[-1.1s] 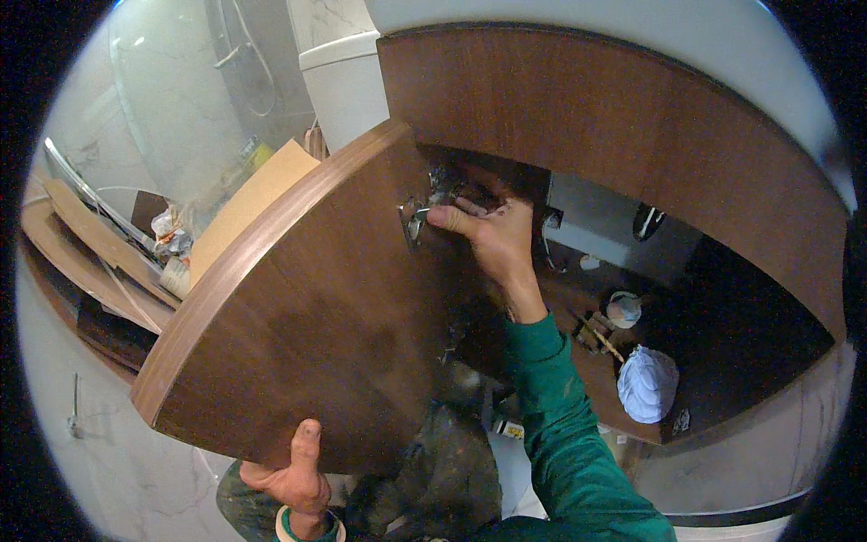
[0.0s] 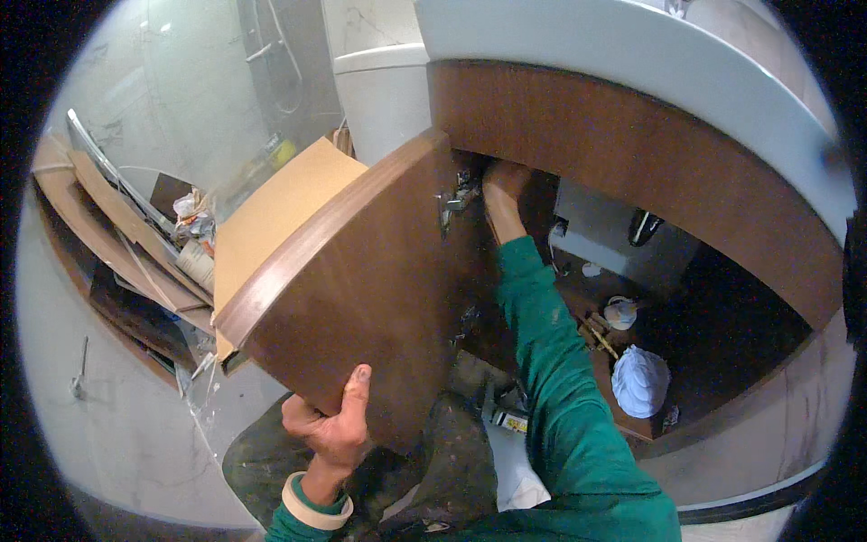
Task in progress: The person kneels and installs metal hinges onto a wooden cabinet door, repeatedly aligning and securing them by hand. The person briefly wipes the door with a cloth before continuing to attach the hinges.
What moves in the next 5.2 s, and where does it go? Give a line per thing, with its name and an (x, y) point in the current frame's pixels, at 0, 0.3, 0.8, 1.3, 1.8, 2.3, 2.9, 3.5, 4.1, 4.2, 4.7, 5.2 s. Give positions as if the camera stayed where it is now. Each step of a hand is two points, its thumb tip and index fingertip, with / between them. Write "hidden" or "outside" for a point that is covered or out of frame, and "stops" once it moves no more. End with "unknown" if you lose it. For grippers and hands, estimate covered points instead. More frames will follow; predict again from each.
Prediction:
brown wooden cabinet door: (355, 291) (363, 287) (358, 283) (366, 289) (375, 284) (380, 301) (381, 297) (370, 293) (364, 282) (355, 280) (357, 293) hidden
left hand: (363, 379)/(350, 364) (363, 373)/(353, 357) (359, 377)/(343, 357) (387, 385)/(366, 372) (376, 371)/(370, 362) (384, 364)/(375, 355) (387, 366)/(375, 355) (369, 364)/(362, 355) (360, 374)/(340, 353) (353, 374)/(326, 348) (352, 387)/(309, 355) unknown
right hand: (501, 145)/(517, 138) (486, 183)/(486, 175) (458, 204)/(486, 172) (462, 201)/(485, 181) (461, 197)/(483, 180) (501, 175)/(507, 165) (517, 159)/(524, 154) (471, 204)/(489, 176) (464, 200)/(485, 182) (463, 202)/(486, 178) (457, 208)/(482, 186) (458, 210)/(482, 195)

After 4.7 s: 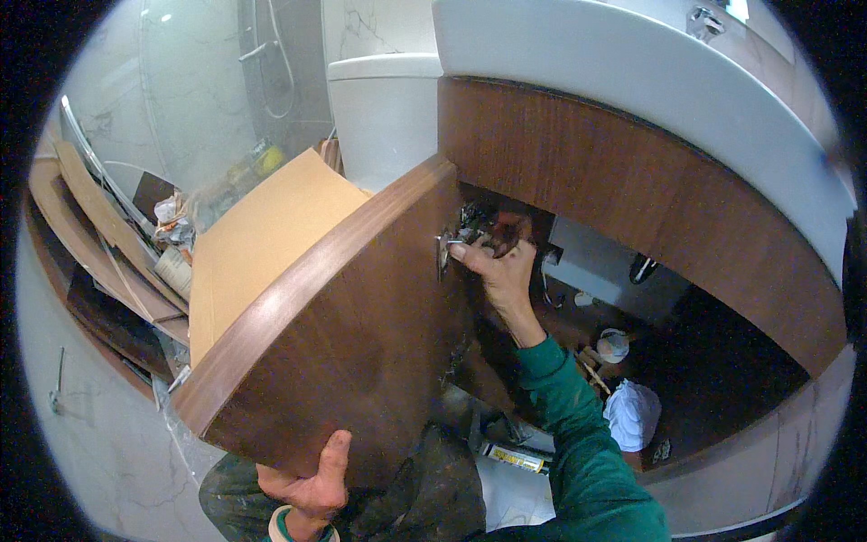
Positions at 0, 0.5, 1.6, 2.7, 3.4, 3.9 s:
brown wooden cabinet door: (341, 341) hidden hidden hidden hidden (329, 359)

